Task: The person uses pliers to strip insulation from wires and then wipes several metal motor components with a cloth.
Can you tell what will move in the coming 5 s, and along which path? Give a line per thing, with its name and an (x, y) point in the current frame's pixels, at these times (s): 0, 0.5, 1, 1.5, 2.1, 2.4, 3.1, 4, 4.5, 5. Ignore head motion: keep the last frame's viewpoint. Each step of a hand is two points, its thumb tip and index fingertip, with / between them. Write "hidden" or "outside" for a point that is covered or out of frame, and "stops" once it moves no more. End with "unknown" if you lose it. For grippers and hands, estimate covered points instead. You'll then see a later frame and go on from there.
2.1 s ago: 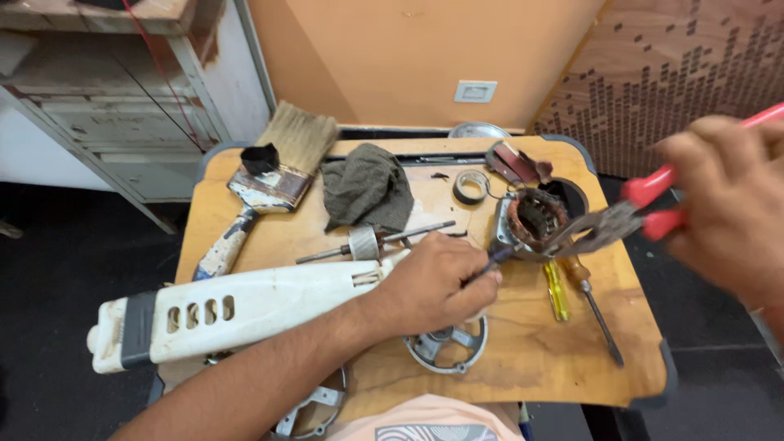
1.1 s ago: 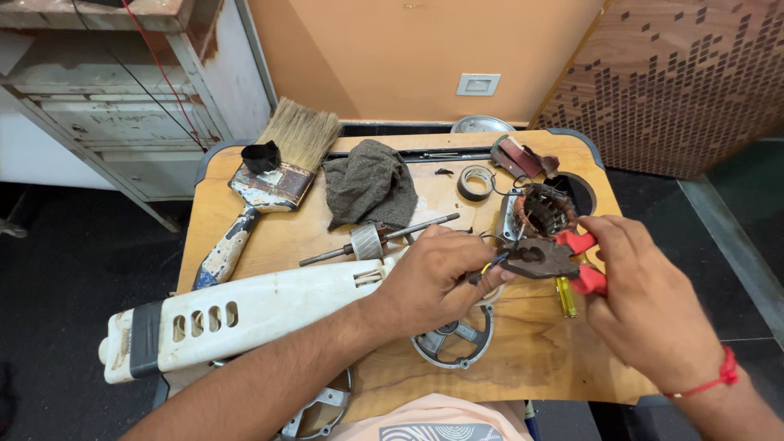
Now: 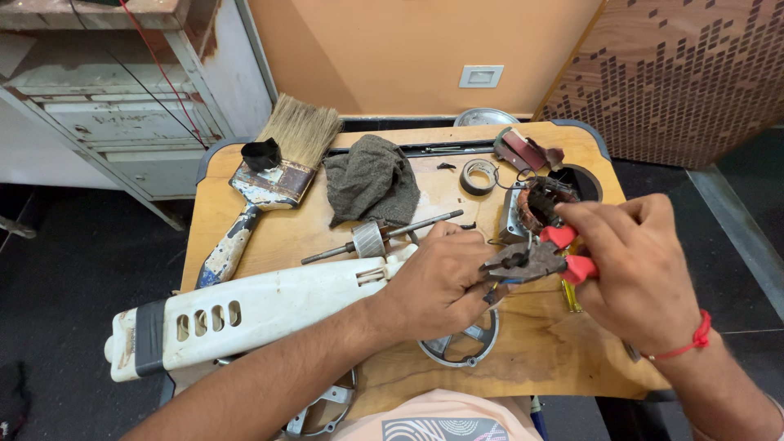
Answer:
red-handled pliers: (560, 256) (627, 223) (716, 180) (667, 209) (578, 257) (553, 260) (563, 252) outside (670, 192) (542, 272)
white cable with wire ends: (497, 294) (504, 296) (501, 273) (498, 271) (494, 301) (491, 304) hidden (500, 263) (495, 258) (496, 293)
left hand: (501, 294)/(508, 282) (507, 307)/(509, 300) (508, 290)/(479, 296) (508, 285)/(479, 292) (506, 289)/(483, 300) (499, 293)/(509, 282) (503, 290)/(507, 282) (502, 283)/(473, 294) (502, 272)/(472, 285) (489, 261)/(482, 237)
right hand: (585, 261)/(563, 207) (638, 224)/(649, 172) (690, 253)/(616, 196) (628, 273)/(599, 231) (613, 278)/(595, 196) (579, 277)/(566, 200) (571, 243)/(575, 207) (713, 208)/(699, 162) (656, 273)/(591, 198) (569, 331)/(514, 276)

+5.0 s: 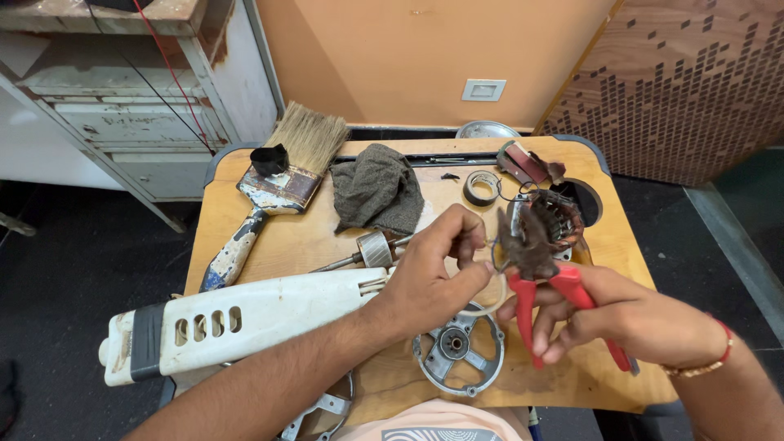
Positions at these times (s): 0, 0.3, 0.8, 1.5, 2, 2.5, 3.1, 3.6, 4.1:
red-handled pliers: (540, 278) (527, 288) (534, 291) (674, 176) (599, 196) (582, 211) stops
white plastic fan housing: (254, 317) (254, 317) (254, 317) (254, 317) (254, 317) (254, 317) (275, 312) (277, 314) (270, 269)
white cable with wire ends: (496, 300) (489, 313) (494, 314) (497, 311) (497, 311) (497, 311) (497, 311) (497, 311) (467, 289)
round metal motor end cover: (458, 349) (458, 349) (458, 349) (458, 349) (458, 349) (458, 349) (437, 359) (450, 351) (458, 329)
left hand: (489, 268)/(482, 244) (502, 274)/(503, 255) (494, 263)/(475, 243) (482, 251)/(479, 232) (479, 248)/(473, 239) (448, 212)/(445, 201) (359, 348)/(338, 275) (338, 341)/(335, 267) (325, 299)/(312, 216)
right hand: (568, 338)/(514, 283) (554, 340)/(502, 295) (568, 338)/(523, 297) (671, 194)/(640, 186) (587, 208)/(631, 195) (591, 193)/(630, 182) (461, 409)/(452, 377) (464, 405)/(461, 378) (477, 378)/(473, 359)

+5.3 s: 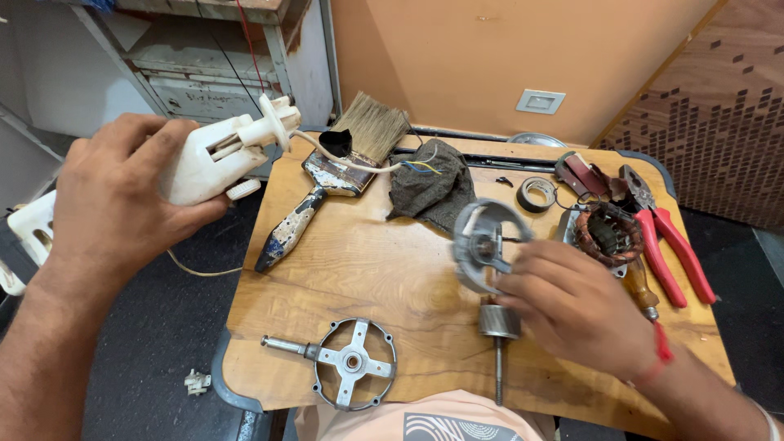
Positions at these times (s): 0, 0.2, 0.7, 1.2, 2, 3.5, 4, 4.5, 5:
white plastic fan housing: (147, 181) (148, 183) (187, 195) (176, 141) (224, 196) (221, 223) (283, 202) (277, 212) (240, 205)
white cable with wire ends: (368, 168) (379, 174) (425, 207) (453, 137) outside (246, 24) outside outside outside
dark grey cloth: (431, 184) (431, 184) (431, 184) (431, 184) (431, 184) (339, 292) (191, 271) (188, 159) (199, 276)
round metal motor end cover: (490, 246) (439, 245) (445, 252) stops
left hand: (218, 205)/(188, 128) (219, 204)/(193, 128) (252, 218)/(237, 134) (253, 177)/(218, 73) (247, 133)/(256, 138) (194, 145)/(247, 176) (266, 123)/(295, 137) (204, 98)/(284, 123) (131, 100)/(249, 105)
right hand: (509, 304)/(501, 283) (463, 288)/(463, 276) (448, 229)/(467, 214) (451, 149)/(462, 136) (448, 149)/(480, 98) (377, 287)/(351, 287) (277, 321)/(220, 318) (287, 177)/(259, 175) (296, 337)/(293, 320)

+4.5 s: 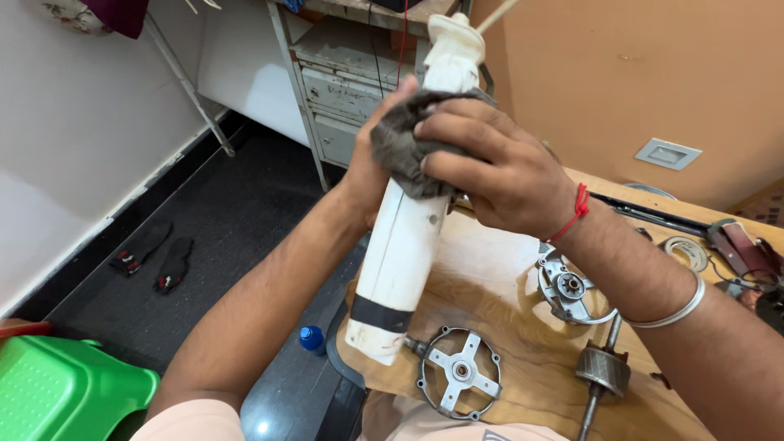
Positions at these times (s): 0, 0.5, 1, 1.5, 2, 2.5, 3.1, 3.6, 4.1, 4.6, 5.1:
white plastic fan housing: (413, 202) (389, 187) (417, 211) (439, 200) (452, 191) (522, 141) (532, 103) (519, 137) (523, 89) (556, 53) (579, 64)
white cable with wire ends: (496, 15) (458, 1) outside outside outside (720, 1) hidden hidden hidden hidden hidden
dark grey cloth: (423, 141) (399, 240) (443, 123) (456, 202) (461, 202) (550, 165) (487, 167) (526, 122) (468, 206) (487, 182) (517, 187)
left hand: (397, 91)/(449, 123) (350, 83)/(436, 103) (387, 128)/(460, 113) (450, 112)/(450, 90) (408, 100)/(479, 75) (461, 275)/(450, 222) (480, 240)/(433, 158) (479, 262)/(433, 200) (475, 243)/(432, 166) (501, 207)/(496, 171) (455, 258)/(476, 130)
right hand: (447, 172)/(432, 166) (426, 318)/(430, 302) (433, 183)/(437, 104) (451, 234)/(457, 225) (445, 163)/(480, 116) (562, 109)/(533, 91) (490, 117)/(486, 122) (564, 55)/(517, 78) (464, 191)/(445, 166) (497, 160)/(491, 149) (568, 107)/(527, 130)

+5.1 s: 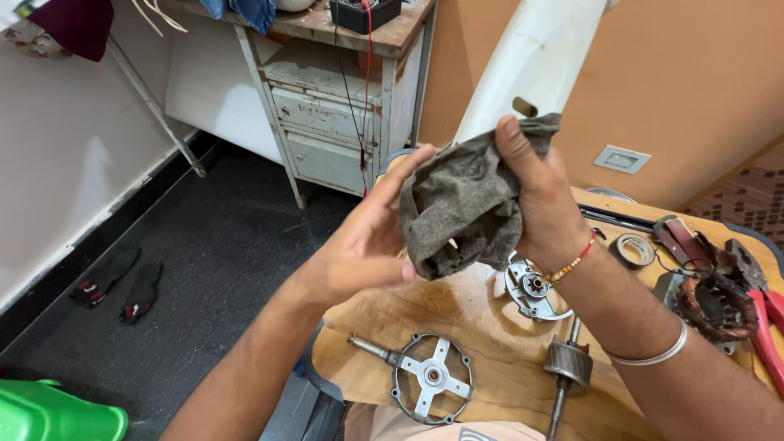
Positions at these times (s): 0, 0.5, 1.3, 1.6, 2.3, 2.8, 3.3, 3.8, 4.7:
white plastic fan housing: (521, 86) (524, 100) (433, 115) (445, 173) (287, 119) (245, 172) (276, 263) (330, 288) (326, 352)
white cable with wire ends: hidden hidden hidden hidden hidden (212, 41) (271, 187) (303, 243) (293, 287)
dark grey cloth: (466, 202) (471, 255) (438, 272) (504, 172) (445, 287) (664, 333) (724, 341) (771, 346) (766, 378)
left hand: (413, 271)/(431, 148) (460, 205)/(442, 135) (390, 89)/(461, 99) (447, 136)/(436, 120) (199, 33)/(279, 36) (261, 149)/(231, 128) (296, 261)/(276, 244) (344, 294)/(319, 292) (299, 132)/(295, 129)
right hand: (513, 125)/(481, 146) (477, 194)/(457, 171) (478, 186)/(474, 170) (521, 136)/(521, 99) (480, 241)/(460, 249) (702, 289)/(662, 284) (732, 319)/(696, 305) (742, 341)/(718, 320) (724, 374)/(719, 345)

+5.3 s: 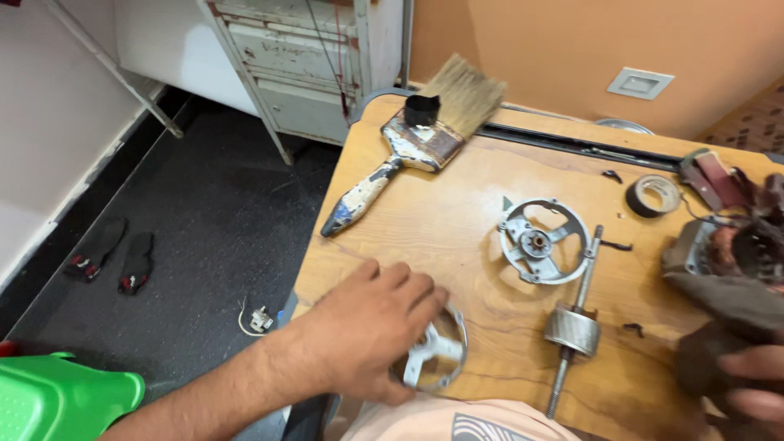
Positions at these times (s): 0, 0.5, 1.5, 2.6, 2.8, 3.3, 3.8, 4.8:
dark grey cloth: (731, 337) (658, 348) (545, 292) (693, 343) (735, 305) (616, 342) (573, 318) (598, 308)
metal rotor with shaft: (572, 331) (572, 331) (537, 308) (573, 298) (547, 288) (545, 270) (541, 267) (569, 259)
metal motor end cover with rod: (423, 348) (418, 237) (420, 256) stops
left hand: (404, 397)/(437, 292) (453, 276)/(426, 187) (544, 337)/(518, 246) (517, 312)/(521, 318) (501, 311)/(506, 290) (534, 312)/(503, 260) (543, 309)/(511, 249) (565, 312)/(543, 229)
right hand: (648, 366)/(652, 335) (609, 351)/(618, 323) (593, 302)/(578, 275) (685, 311)/(677, 302) (763, 261)/(723, 256) (615, 283)/(635, 284) (562, 264)/(552, 244) (607, 236)/(587, 242)

